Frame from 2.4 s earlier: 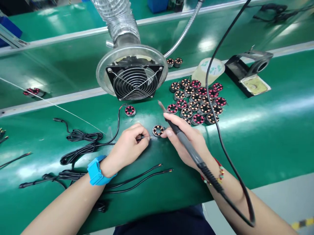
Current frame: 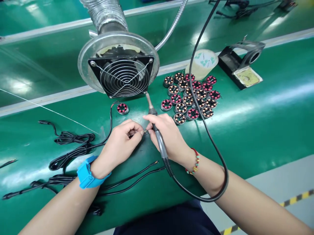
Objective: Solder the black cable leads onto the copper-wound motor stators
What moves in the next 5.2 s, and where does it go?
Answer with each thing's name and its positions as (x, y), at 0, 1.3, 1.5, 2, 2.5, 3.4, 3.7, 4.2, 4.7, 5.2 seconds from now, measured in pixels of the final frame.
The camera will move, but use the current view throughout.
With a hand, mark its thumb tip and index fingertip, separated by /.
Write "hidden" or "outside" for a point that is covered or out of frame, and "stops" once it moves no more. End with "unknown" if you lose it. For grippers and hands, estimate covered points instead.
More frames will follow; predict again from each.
soldering iron: (159, 136) (166, 133) (163, 135) (185, 139) (191, 148) (188, 149) (188, 144) (161, 139) (156, 139) (155, 143)
copper-wound stator: hidden (153, 128) (152, 127) (150, 128) (150, 128) (150, 128) (150, 128) (148, 128) (147, 128) (148, 133)
bundled black cable: (74, 138) (72, 138) (73, 139) (74, 139) (74, 138) (74, 139) (74, 138) (72, 139) (69, 140) (70, 144)
right hand: (152, 129)/(141, 118) (158, 132)/(148, 116) (158, 132)/(146, 117) (162, 126)/(156, 113) (164, 139)/(161, 142) (162, 138)/(159, 142) (163, 135)/(160, 129) (149, 133)/(143, 124) (150, 132)/(140, 123) (149, 137)/(139, 125)

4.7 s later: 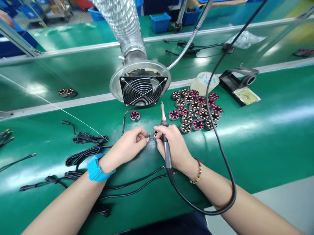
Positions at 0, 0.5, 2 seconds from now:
soldering iron: (166, 144) (164, 148) (192, 139)
bundled black cable: (89, 138) (93, 141) (85, 133)
left hand: (149, 139)/(148, 138) (153, 139)/(149, 141) (3, 61)/(21, 70)
right hand: (160, 137)/(152, 129) (159, 142)/(150, 130) (179, 127)/(176, 119)

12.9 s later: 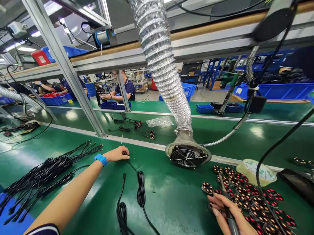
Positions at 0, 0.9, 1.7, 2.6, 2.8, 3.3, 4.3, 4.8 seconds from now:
soldering iron: (229, 215) (234, 227) (240, 225) outside outside outside outside outside
bundled black cable: (141, 188) (142, 195) (126, 194) (126, 194) (126, 194) (123, 200) stops
bundled black cable: (123, 217) (123, 217) (132, 204) (133, 208) (126, 215) (133, 211) (135, 215) (135, 215)
left hand: (129, 155)/(127, 154) (137, 180)/(143, 181) (123, 209)/(128, 208) (120, 207)/(122, 206) (111, 208)/(113, 211) (113, 202)/(127, 200) (146, 134)/(143, 133) (151, 136)/(147, 137)
right hand: (216, 206)/(209, 193) (219, 205)/(218, 195) (230, 207)/(227, 198) (241, 216)/(246, 209) (243, 219)/(250, 212) (245, 220)/(253, 214) (251, 218)/(248, 205) (260, 223)/(255, 209)

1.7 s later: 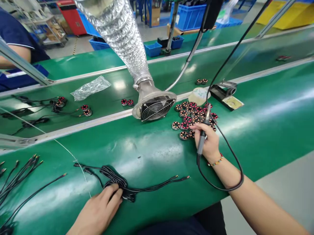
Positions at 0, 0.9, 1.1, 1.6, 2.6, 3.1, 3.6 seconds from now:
soldering iron: (203, 137) (219, 141) (223, 144) (224, 146) (222, 140) (224, 140) (233, 148)
bundled black cable: (114, 176) (114, 176) (114, 176) (114, 186) (117, 194) stops
bundled black cable: (124, 193) (126, 195) (121, 208) (127, 198) (129, 211) stops
left hand: (118, 197)/(122, 189) (113, 198)/(116, 192) (104, 208)/(109, 204) (103, 200)/(118, 182) (100, 108)/(94, 109) (108, 107)/(103, 111) unknown
right hand: (195, 130)/(193, 126) (203, 132)/(206, 126) (205, 134)/(210, 127) (207, 134)/(212, 127) (209, 130)/(209, 123) (215, 130)/(215, 123) (221, 134)/(223, 127)

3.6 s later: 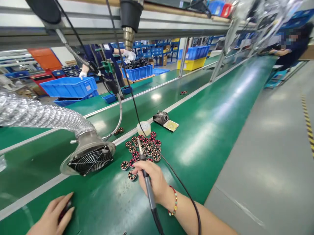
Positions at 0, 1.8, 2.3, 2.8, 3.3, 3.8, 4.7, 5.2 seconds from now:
soldering iron: (148, 184) (145, 169) (145, 173) (145, 179) (145, 185) (143, 181) (132, 208) (124, 218)
pair of copper-wound stators: (118, 132) hidden (66, 158) (112, 201) hidden hidden hidden hidden
copper-wound stator: hidden hidden hidden hidden (130, 194) (130, 194) (115, 209) (116, 215)

